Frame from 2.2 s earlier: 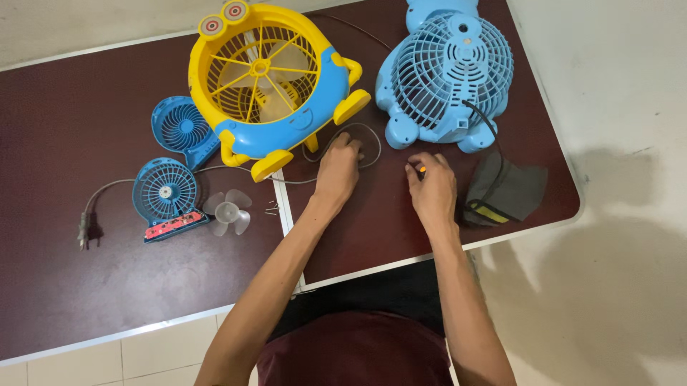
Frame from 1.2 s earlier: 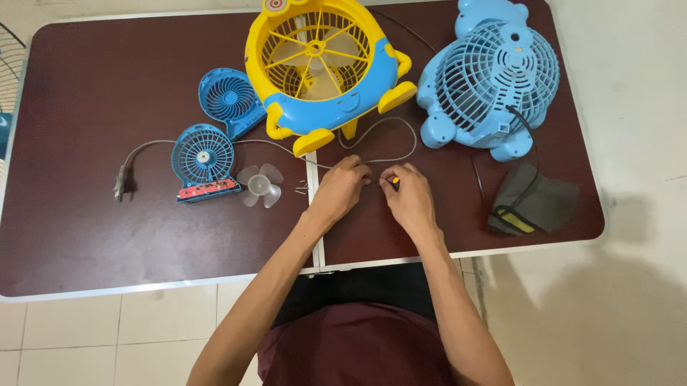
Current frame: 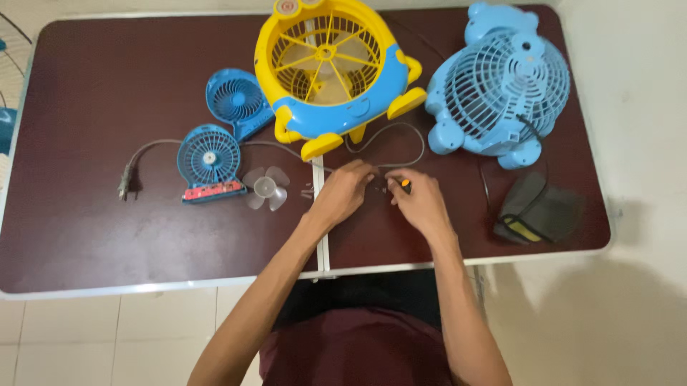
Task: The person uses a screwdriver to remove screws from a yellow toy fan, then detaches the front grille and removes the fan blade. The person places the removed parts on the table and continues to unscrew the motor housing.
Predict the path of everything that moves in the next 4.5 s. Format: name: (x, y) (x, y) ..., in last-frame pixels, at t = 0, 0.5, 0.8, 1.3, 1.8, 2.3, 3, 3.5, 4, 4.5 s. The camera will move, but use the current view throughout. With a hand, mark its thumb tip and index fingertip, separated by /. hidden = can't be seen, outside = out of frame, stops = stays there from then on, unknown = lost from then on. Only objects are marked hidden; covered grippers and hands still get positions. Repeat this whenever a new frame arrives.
yellow and blue fan front grille: (326, 65) (326, 65) (326, 65) (326, 65) (337, 67) (338, 66) stops
yellow fan rear housing with blade: (325, 71) (325, 71) (325, 71) (325, 71) (335, 69) (336, 68) (334, 67) (334, 66) stops
screwdriver with orange-tipped handle: (405, 184) (419, 178) (419, 156) hidden hidden hidden hidden hidden hidden hidden
left hand: (368, 178)/(376, 173) (376, 176)/(388, 166) (342, 149)/(355, 137) (281, 141)/(275, 115) (295, 147)/(282, 110) (289, 143)/(269, 102) (291, 142)/(265, 102) (283, 140)/(273, 109) (282, 138)/(274, 103) (288, 135)/(271, 102)
right hand: (390, 182)/(387, 177) (398, 173)/(395, 161) (390, 152)/(393, 126) (329, 169)/(329, 109) (321, 163)/(321, 105) (316, 163)/(320, 108) (317, 161)/(322, 107) (318, 161)/(322, 107) (317, 163)/(321, 110) (320, 154)/(325, 96)

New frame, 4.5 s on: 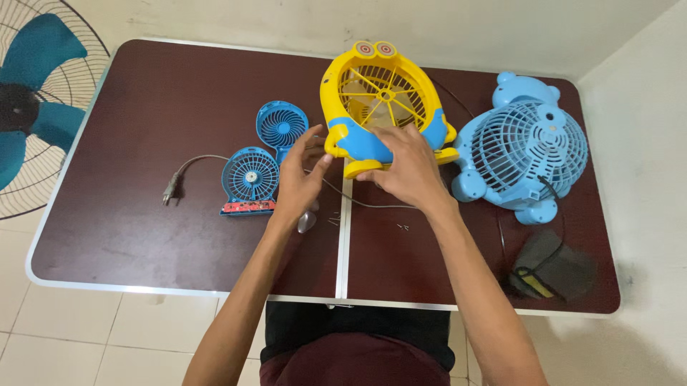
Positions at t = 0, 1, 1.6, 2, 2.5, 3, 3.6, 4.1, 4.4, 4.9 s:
yellow and blue fan front grille: (383, 101) (385, 87) (386, 67) (443, 84) (431, 128) (394, 126) (388, 130) stops
yellow fan rear housing with blade: (382, 103) (383, 86) (362, 79) (405, 82) (410, 94) (393, 101) (390, 107) stops
screwdriver with orange-tipped handle: hidden hidden (411, 124) (466, 129) (446, 166) (425, 201) hidden hidden hidden hidden
left hand: (330, 158)/(321, 128) (296, 131)/(306, 125) (351, 138)/(345, 113) (365, 160)/(350, 125) (366, 172)/(362, 140) (342, 161)/(344, 137) (338, 163)/(341, 144) (334, 164)/(341, 150) (330, 166)/(341, 147) (338, 164)/(341, 149)
right hand: (359, 179)/(371, 129) (370, 155)/(377, 124) (384, 103)/(410, 90) (443, 98)/(458, 105) (446, 127)/(447, 136) (416, 153)/(416, 161) (406, 177)/(427, 165) (414, 176)/(425, 164) (421, 175)/(424, 167) (424, 173)/(428, 163)

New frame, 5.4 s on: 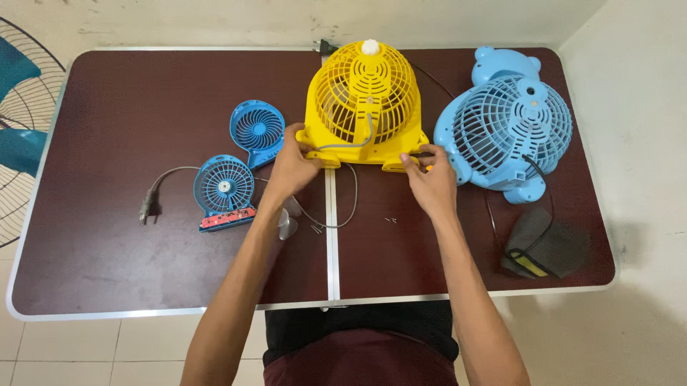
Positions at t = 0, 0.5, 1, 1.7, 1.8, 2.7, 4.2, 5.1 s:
yellow and blue fan front grille: (363, 127) (362, 125) (367, 140) (376, 168) stops
yellow fan rear housing with blade: (365, 101) (363, 101) (365, 95) (367, 94) (367, 100) (380, 96) (432, 81) (317, 113)
screwdriver with orange-tipped handle: (428, 167) (425, 163) (427, 164) (446, 157) (446, 158) (455, 153) (475, 137) hidden
left hand: (318, 161)/(300, 126) (324, 144)/(298, 130) (327, 151)/(298, 129) (317, 143)/(301, 135) (318, 145)/(300, 137) (305, 125)/(284, 99) (354, 126)/(345, 86) (289, 122)/(271, 112)
right hand: (402, 158)/(424, 149) (397, 160)/(430, 142) (402, 157)/(424, 130) (419, 145)/(443, 120) (417, 140)/(437, 118) (429, 134)/(450, 124) (455, 112)/(487, 96) (316, 164)/(323, 151)

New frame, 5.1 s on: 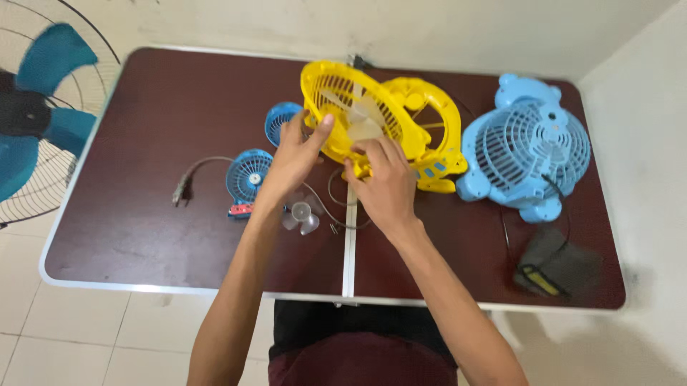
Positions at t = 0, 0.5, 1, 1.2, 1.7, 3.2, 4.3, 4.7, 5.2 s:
yellow fan rear housing with blade: (356, 115) (359, 117) (355, 106) (348, 96) (328, 86) stops
light blue bear-shaped fan: (527, 148) (527, 148) (527, 148) (527, 148) (527, 148) (527, 148) (527, 148) (543, 149) (541, 149)
screwdriver with orange-tipped handle: hidden hidden (437, 155) (432, 143) (411, 122) hidden (524, 201) hidden hidden
left hand: (327, 122)/(310, 113) (320, 151)/(315, 115) (309, 138)/(298, 104) (301, 133)/(285, 96) (286, 113)/(272, 83) (398, 168)/(411, 146) (470, 163)/(472, 143) (528, 142)/(510, 121) (539, 121)/(516, 114)
right hand: (349, 161)/(358, 149) (411, 159)/(422, 140) (416, 148)/(429, 133) (408, 135)/(421, 118) (387, 111)/(400, 93) (441, 174)/(464, 151) (510, 183)/(530, 163) (553, 190)/(608, 168) (545, 190)/(594, 170)

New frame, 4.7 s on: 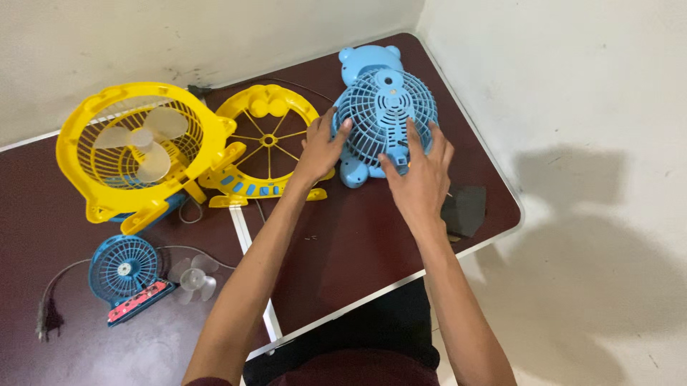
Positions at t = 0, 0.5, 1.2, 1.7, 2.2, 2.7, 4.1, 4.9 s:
light blue bear-shaped fan: (382, 116) (383, 115) (387, 118) (381, 85) (376, 69) (379, 78) (388, 75) (382, 64)
screwdriver with orange-tipped handle: hidden hidden (427, 171) (420, 170) (407, 172) (411, 167) (442, 141) (443, 113)
left hand: (350, 122)/(334, 107) (350, 99)/(339, 98) (347, 111)/(347, 104) (357, 114)/(341, 65) (368, 129)/(349, 77) (379, 143)/(367, 109) (330, 112)/(319, 60) (332, 86)/(319, 50)
right hand: (381, 160)/(409, 123) (381, 160)/(408, 126) (400, 161)/(433, 127) (404, 154)/(427, 127) (395, 158)/(394, 138) (392, 150)/(400, 128) (427, 130)/(449, 101) (429, 97)/(450, 71)

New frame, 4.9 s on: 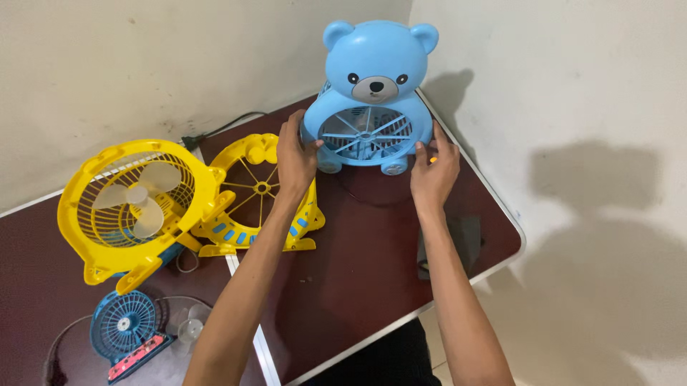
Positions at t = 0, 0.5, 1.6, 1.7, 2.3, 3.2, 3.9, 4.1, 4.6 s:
yellow and blue fan front grille: (262, 189) (262, 189) (250, 203) (250, 205) (282, 214) (361, 205) (356, 217) stops
yellow fan rear housing with blade: (137, 204) (137, 204) (137, 204) (137, 204) (137, 204) (137, 204) (137, 204) (137, 204) (154, 206)
light blue bear-shaped fan: (370, 110) (369, 88) (362, 108) stops
screwdriver with orange-tipped handle: (433, 160) (424, 142) (314, 224) (314, 224) (352, 237) hidden (321, 264) (260, 263) (222, 216)
left hand: (321, 142)/(305, 111) (322, 125)/(306, 98) (244, 274)/(240, 246) (244, 271)/(240, 246) (273, 289)/(265, 259) (345, 272)/(348, 248) (256, 280)/(258, 262) (155, 297)/(148, 282) (95, 292)/(64, 287)
right hand: (417, 145)/(435, 120) (409, 129)/(434, 99) (300, 226)/(305, 210) (301, 226)/(303, 212) (336, 237)/(337, 220) (400, 250)/(414, 223) (301, 260)/(298, 240) (235, 263)/(234, 239) (196, 221)/(207, 190)

